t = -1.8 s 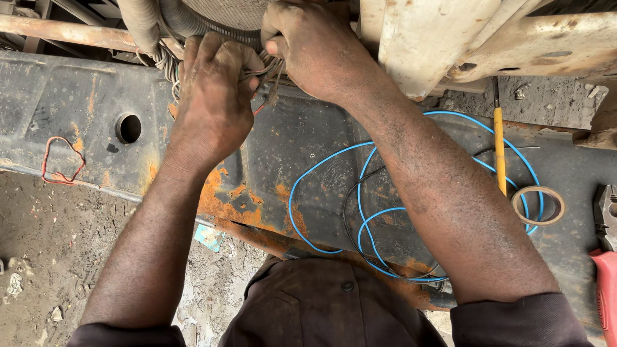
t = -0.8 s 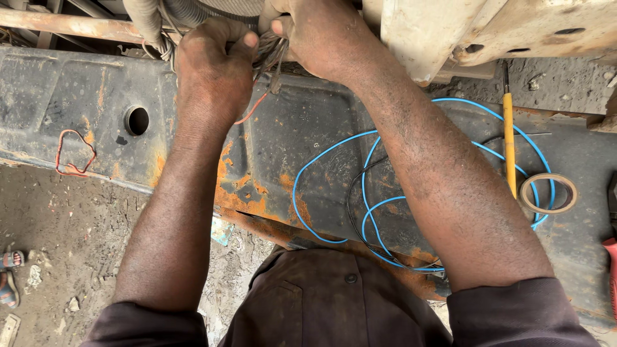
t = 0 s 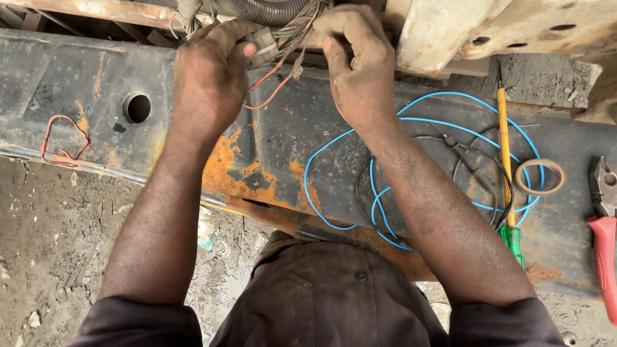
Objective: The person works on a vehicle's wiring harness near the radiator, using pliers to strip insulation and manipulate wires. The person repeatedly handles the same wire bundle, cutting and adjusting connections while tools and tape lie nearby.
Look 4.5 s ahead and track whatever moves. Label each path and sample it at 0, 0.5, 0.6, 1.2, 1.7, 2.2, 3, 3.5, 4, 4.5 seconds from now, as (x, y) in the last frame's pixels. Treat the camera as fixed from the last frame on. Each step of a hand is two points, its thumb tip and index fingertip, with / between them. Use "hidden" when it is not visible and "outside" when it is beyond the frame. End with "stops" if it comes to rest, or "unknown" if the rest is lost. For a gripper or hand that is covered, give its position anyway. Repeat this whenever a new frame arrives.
red-handled pliers: (604, 222) (604, 222) (604, 222) (604, 222) (604, 222) (604, 222) (606, 215) (337, 142) (314, 129) (312, 128)
wiring harness bundle with connectors: (278, 43) (277, 39) (276, 39) (281, 44) (275, 52) (261, 59) (297, 49) (288, 41) (286, 48) (286, 52)
left hand: (255, 44)/(251, 31) (251, 34)/(255, 25) (249, 30)/(254, 22) (258, 59)/(258, 37) (230, 79)/(229, 76) (234, 100)/(229, 100) (286, 74)/(276, 46) (275, 56)/(267, 53) (281, 73)/(276, 49) (285, 80)/(280, 47)
right hand: (327, 40)/(323, 27) (285, 46)/(307, 38) (286, 38)/(305, 32) (356, 167)/(362, 154) (549, 264)/(571, 264) (558, 268)/(600, 261) (547, 245)/(553, 238) (341, 201)/(322, 168) (320, 188)/(300, 160) (318, 183)/(301, 159)

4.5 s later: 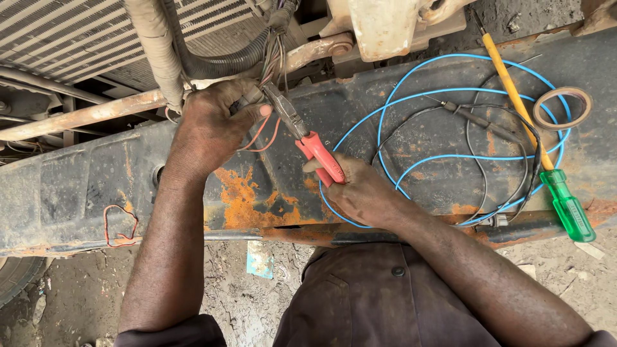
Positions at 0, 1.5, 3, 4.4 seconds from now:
left hand: (269, 109)/(256, 82) (252, 81)/(261, 87) (228, 55)/(255, 77) (267, 72)/(268, 87)
right hand: (334, 189)/(311, 172) (337, 178)/(322, 160) (343, 194)/(320, 176) (334, 184)/(323, 171)

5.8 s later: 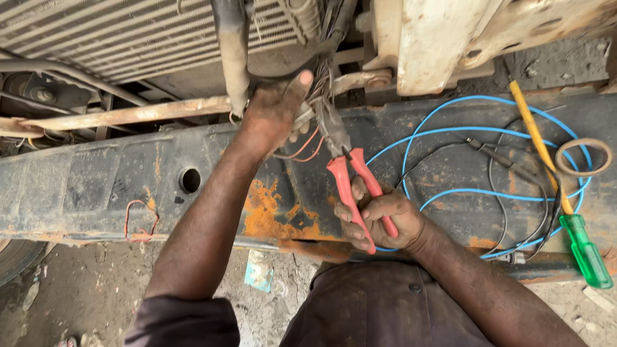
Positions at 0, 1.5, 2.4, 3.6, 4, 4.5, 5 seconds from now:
red-handled pliers: (346, 161) (361, 175) (336, 217) (391, 183) (391, 183) (379, 188) (404, 151)
left hand: (308, 72)/(307, 112) (306, 80)/(302, 116) (314, 106)/(314, 103) (314, 68)/(322, 78) outside (313, 132)/(300, 109) (305, 124)/(299, 99)
right hand: (365, 219)/(346, 199) (386, 229)/(363, 210) (381, 244)/(340, 213) (305, 118)/(302, 121) (298, 128)/(305, 135) (402, 234)/(411, 191) (414, 197)/(403, 184)

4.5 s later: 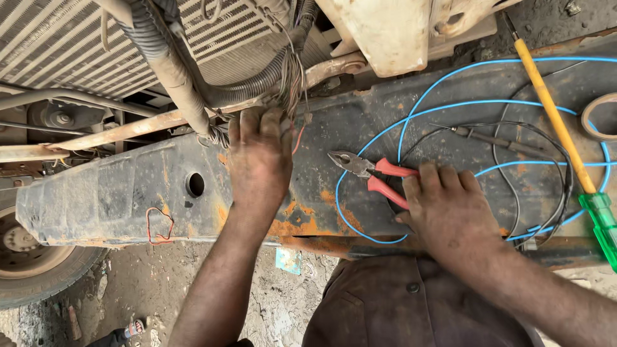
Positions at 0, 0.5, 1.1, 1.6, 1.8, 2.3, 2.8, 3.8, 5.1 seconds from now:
red-handled pliers: (378, 174) (399, 133) (346, 155) (345, 146) (339, 150) (345, 154) (345, 150) (367, 134) (357, 134)
left hand: (296, 127)/(277, 106) (286, 120)/(278, 93) (291, 134)/(286, 101) (290, 135)/(282, 110) (288, 132)/(280, 103) (287, 128)/(282, 108) (286, 131)/(283, 110) (300, 120)/(292, 103) (297, 130)/(279, 106)
right hand: (405, 222)/(412, 175) (411, 183)/(401, 168) (367, 193)/(351, 184) (366, 175)/(352, 140) (355, 194)/(340, 177) (365, 195)/(352, 183) (375, 188)/(358, 172) (397, 173)/(379, 156) (395, 167)/(372, 131)

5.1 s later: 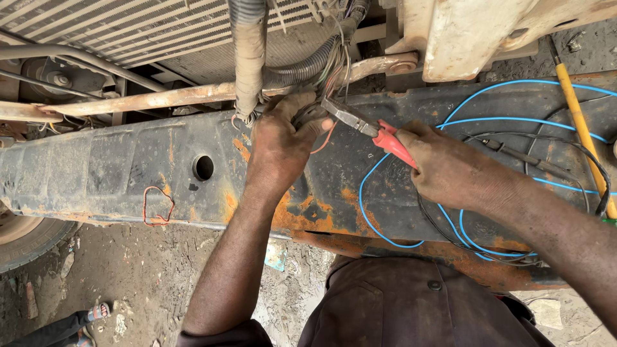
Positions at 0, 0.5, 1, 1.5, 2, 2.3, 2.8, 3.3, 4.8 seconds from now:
red-handled pliers: (383, 136) (367, 143) (401, 135) (363, 158) (400, 139) (407, 144) (426, 186) (421, 190) (421, 190)
wiring harness bundle with connectors: (326, 92) (324, 88) (315, 86) (324, 93) (331, 83) (329, 81) (329, 85) (330, 81) (333, 72)
left hand: (329, 124)/(311, 97) (306, 69)/(304, 97) (290, 64)/(296, 89) (305, 90)/(312, 97) (329, 72)/(312, 76) (322, 70)/(309, 80) (316, 57)/(318, 64) (339, 78)/(318, 66) (328, 77)/(323, 76)
right hand: (418, 174)/(398, 136) (391, 188)/(372, 176) (420, 197)/(406, 187) (378, 197)/(370, 191) (411, 184)/(398, 173) (422, 192)/(403, 177) (447, 220)/(436, 178) (330, 83)/(336, 76) (339, 89)/(332, 89)

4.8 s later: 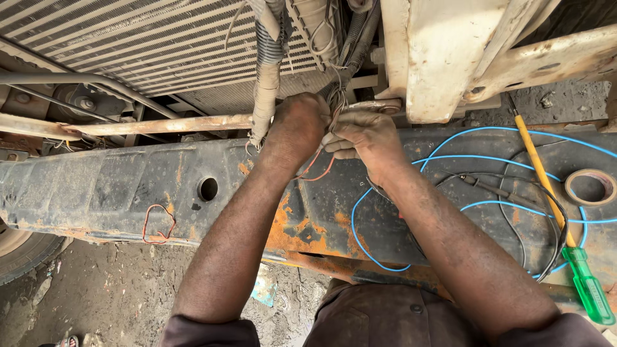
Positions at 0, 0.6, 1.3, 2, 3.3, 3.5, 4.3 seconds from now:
wiring harness bundle with connectors: (334, 111) (338, 121) (319, 120) (322, 117) (332, 117) (333, 115) (316, 130)
left hand: (329, 115)/(324, 114) (329, 91)/(322, 92) (330, 56)/(332, 52) (331, 11)/(334, 41) (326, 36)/(335, 50) (348, 44)/(342, 56) (294, 182)/(293, 175)
right hand: (338, 125)/(332, 125) (330, 118)/(330, 127) (324, 123)/(324, 136) (329, 130)/(332, 147) (418, 201)/(420, 185) (436, 219)/(442, 200) (449, 247)/(465, 215)

